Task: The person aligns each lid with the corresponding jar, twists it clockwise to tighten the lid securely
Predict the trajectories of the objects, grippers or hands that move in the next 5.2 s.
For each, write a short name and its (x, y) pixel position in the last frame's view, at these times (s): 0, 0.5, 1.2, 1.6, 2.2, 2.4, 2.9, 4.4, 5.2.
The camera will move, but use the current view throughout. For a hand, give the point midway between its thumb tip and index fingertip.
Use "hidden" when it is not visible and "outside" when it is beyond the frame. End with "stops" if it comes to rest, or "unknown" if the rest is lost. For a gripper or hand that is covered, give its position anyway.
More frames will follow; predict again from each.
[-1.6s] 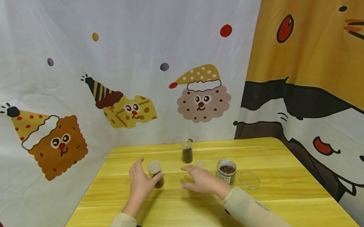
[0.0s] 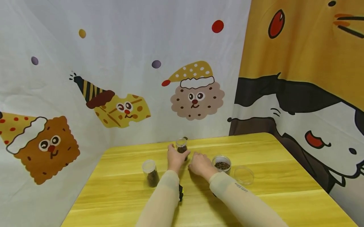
small clear jar of dark spice: (182, 149) (182, 149) (182, 163) (183, 172) (184, 178) (184, 180) (184, 182) stops
left hand: (182, 147) (186, 149) (187, 166) (188, 175) (188, 182) (187, 183) (188, 184) (188, 186) (186, 186)
right hand: (193, 161) (194, 163) (193, 169) (194, 169) (193, 169) (192, 171) (190, 176) (190, 172) (186, 179)

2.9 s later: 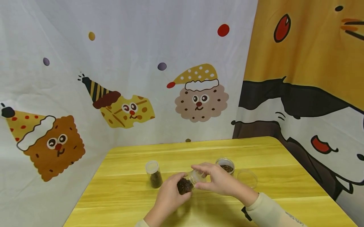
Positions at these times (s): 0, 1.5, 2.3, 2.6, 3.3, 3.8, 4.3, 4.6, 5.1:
right hand: (193, 177) (194, 174) (189, 181) (189, 181) (189, 181) stops

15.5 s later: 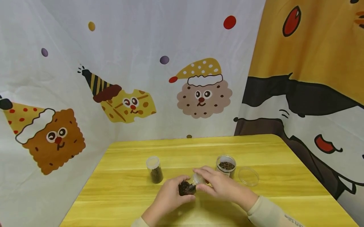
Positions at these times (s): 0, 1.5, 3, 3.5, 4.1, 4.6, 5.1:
small clear jar of dark spice: (189, 187) (185, 168) stops
small translucent lid: (199, 178) (184, 158) stops
wide labeled jar of spice: (226, 166) (226, 166) (224, 169) (223, 168) (225, 166) (223, 167) (219, 173)
wide clear lid: (249, 176) (249, 176) hidden hidden hidden (244, 174) (239, 168)
left hand: (194, 189) (189, 166) (218, 176) (224, 169) (226, 167) (225, 166) (222, 172)
right hand: (196, 179) (190, 163) (221, 161) (220, 162) (232, 167) (239, 176) (233, 168)

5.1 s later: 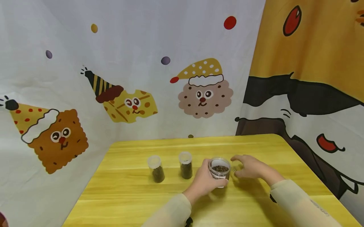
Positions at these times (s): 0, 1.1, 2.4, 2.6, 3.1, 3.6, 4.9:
wide labeled jar of spice: (220, 172) (200, 186) stops
wide clear lid: (240, 167) (208, 179) (210, 180) stops
left hand: (223, 172) (205, 186) stops
right hand: (234, 168) (203, 178) (205, 180) stops

